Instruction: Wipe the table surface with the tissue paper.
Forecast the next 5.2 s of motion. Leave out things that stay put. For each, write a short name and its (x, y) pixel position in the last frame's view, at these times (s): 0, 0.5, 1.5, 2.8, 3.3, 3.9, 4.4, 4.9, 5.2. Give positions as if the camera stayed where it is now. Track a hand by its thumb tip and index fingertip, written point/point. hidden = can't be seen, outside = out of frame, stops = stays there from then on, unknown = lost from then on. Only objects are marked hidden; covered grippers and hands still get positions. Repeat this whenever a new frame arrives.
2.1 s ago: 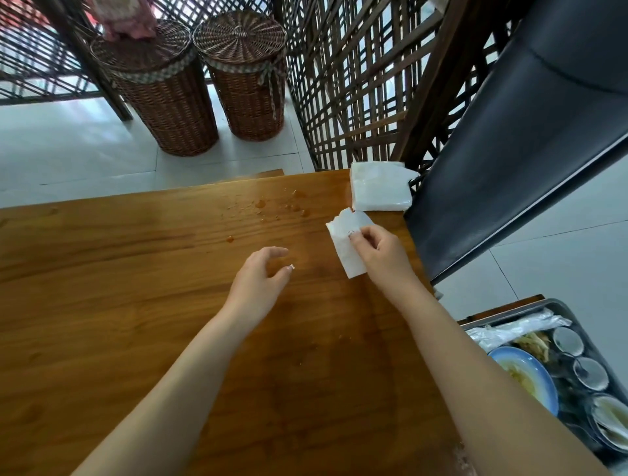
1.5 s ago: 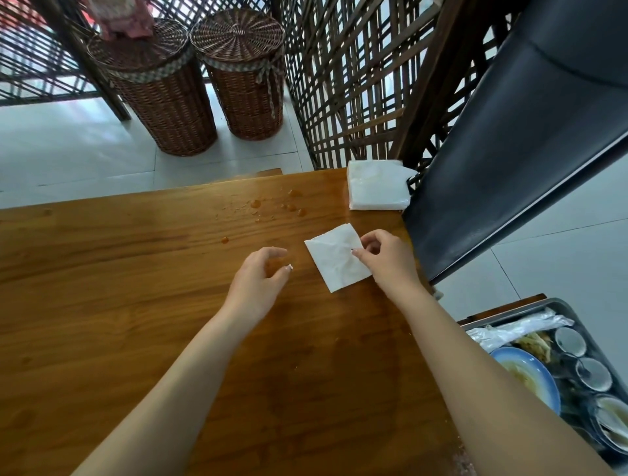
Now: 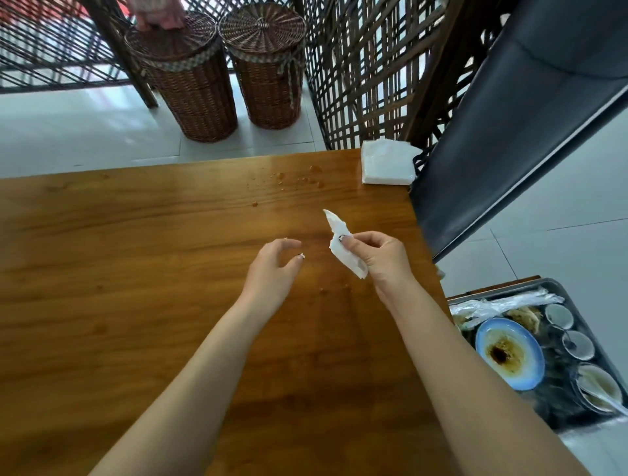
white tissue sheet: (344, 246) (390, 352) outside outside (389, 455) (370, 444) outside outside outside
left hand: (300, 252)/(302, 242) (301, 375)/(292, 345) outside outside/(321, 463) outside/(321, 460) outside/(320, 457) outside/(318, 458) outside outside
right hand: (341, 236)/(345, 237) (382, 341)/(387, 341) outside outside (389, 471)/(388, 452) (372, 460)/(372, 445) outside outside outside

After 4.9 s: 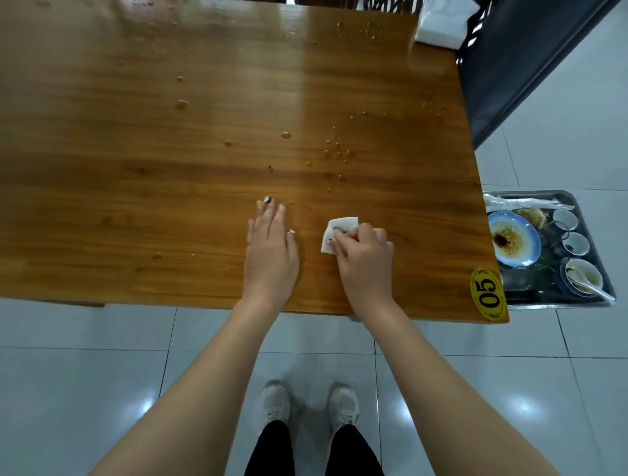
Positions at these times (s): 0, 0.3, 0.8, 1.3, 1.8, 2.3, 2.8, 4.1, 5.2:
white tissue sheet: (339, 234) (273, 254) (278, 205) (297, 210) (308, 234) (316, 223) (300, 209) (277, 159) (293, 154)
left hand: (285, 225)/(276, 198) (241, 245)/(234, 206) (254, 236)/(238, 208) (258, 232)/(236, 204) (260, 233)/(237, 204) (261, 234)/(238, 206) (260, 221)/(238, 196) (246, 164)/(219, 152) (247, 163)/(220, 153)
right hand: (339, 244)/(340, 236) (279, 272)/(272, 260) (277, 217)/(273, 204) (300, 226)/(295, 209) (315, 258)/(307, 232) (316, 236)/(317, 219) (303, 220)/(302, 214) (276, 165)/(276, 161) (301, 165)/(295, 151)

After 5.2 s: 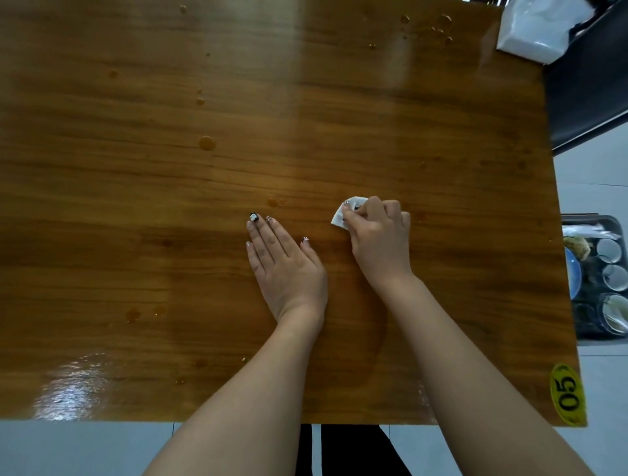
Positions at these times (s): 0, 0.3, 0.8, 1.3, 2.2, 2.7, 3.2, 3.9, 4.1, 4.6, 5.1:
white tissue sheet: (347, 212) (345, 182) (366, 194) (368, 217) (393, 246) (399, 242) (394, 214) (403, 235) (401, 230) (397, 169) (398, 198)
left hand: (302, 240)/(262, 217) (300, 240)/(261, 219) (298, 238)/(261, 216) (298, 238)/(260, 216) (360, 228)/(308, 213) (363, 228)/(308, 213) (360, 228)/(308, 212) (366, 228)/(308, 212) (365, 227)/(328, 200) (377, 144)/(358, 116) (377, 145)/(358, 116)
right hand: (357, 225)/(351, 209) (350, 193)/(347, 183) (373, 208)/(361, 201) (374, 229)/(370, 220) (394, 251)/(392, 245) (404, 248)/(402, 243) (398, 224)/(399, 220) (409, 241)/(408, 237) (407, 238)/(406, 232) (400, 178)/(397, 171) (407, 205)/(402, 195)

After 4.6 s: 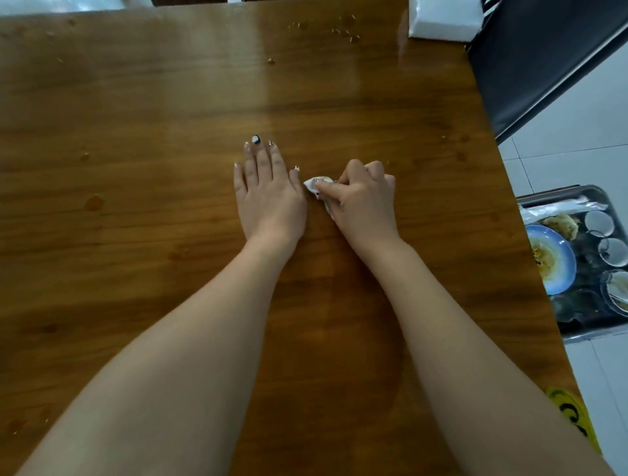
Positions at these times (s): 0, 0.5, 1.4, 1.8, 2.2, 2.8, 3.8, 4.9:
white tissue sheet: (320, 187) (326, 220) (359, 160) (380, 181) (381, 148) (409, 131) (445, 163) (459, 133)
left hand: (291, 165)/(265, 138) (289, 166)/(265, 139) (296, 167)/(267, 140) (302, 168)/(278, 142) (308, 162)/(286, 148) (359, 132)/(328, 113) stops
right hand: (326, 197)/(320, 189) (338, 226)/(329, 215) (365, 166)/(363, 157) (386, 189)/(384, 175) (387, 151)/(384, 143) (417, 132)/(410, 124) (453, 169)/(448, 156) (466, 129)/(458, 118)

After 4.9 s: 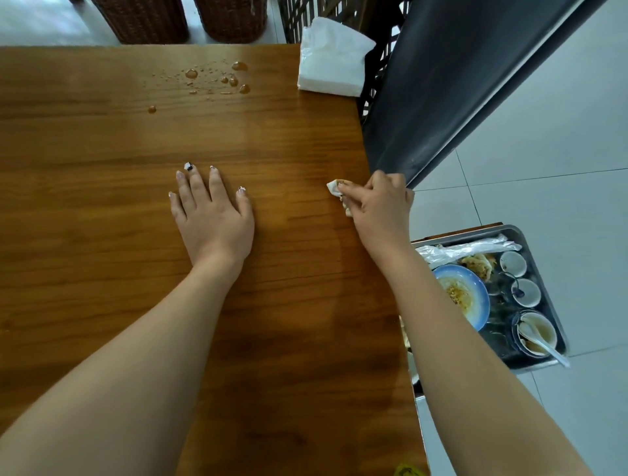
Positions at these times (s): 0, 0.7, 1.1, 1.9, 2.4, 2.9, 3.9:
white tissue sheet: (339, 190) (363, 336) (352, 304) (363, 299) (374, 330) (361, 265) (340, 309)
left hand: (237, 187)/(206, 165) (297, 241)/(273, 211) (303, 253)/(276, 219) stops
right hand: (344, 188)/(340, 175) (372, 345)/(371, 324) (362, 307)/(357, 294) (372, 302)/(369, 292) (382, 337)/(375, 320) (366, 274)/(367, 265) (349, 317)/(348, 306)

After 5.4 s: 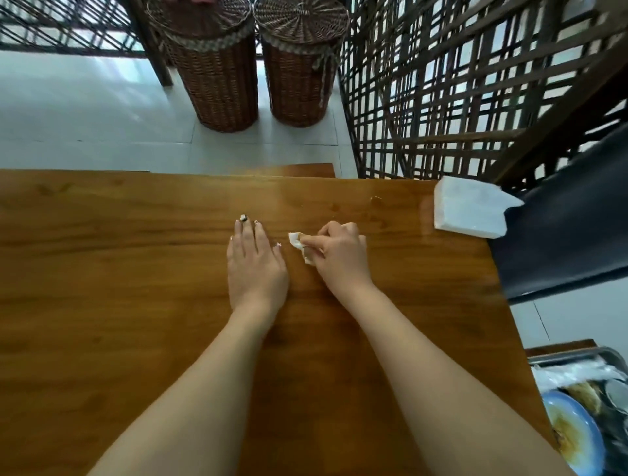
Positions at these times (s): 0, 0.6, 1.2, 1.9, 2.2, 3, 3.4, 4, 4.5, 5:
white tissue sheet: (300, 244) (294, 212) (309, 200) (331, 200) (350, 229) (368, 200) (389, 231) (383, 220) (433, 274) (483, 340)
left hand: (272, 240)/(250, 217) (278, 238)/(254, 215) (297, 240)/(257, 213) (292, 240)/(275, 210) (291, 240)/(276, 211) (289, 240)/(274, 213) (290, 240)/(275, 214) (289, 241)/(274, 214) (291, 243)/(273, 218) (294, 251)/(277, 238)
right hand: (306, 241)/(300, 232) (297, 216)/(295, 209) (313, 199)/(313, 192) (335, 200)/(335, 193) (356, 231)/(357, 222) (372, 199)/(373, 193) (393, 236)/(392, 227) (391, 220)/(386, 210) (445, 274)/(440, 262) (491, 350)/(492, 339)

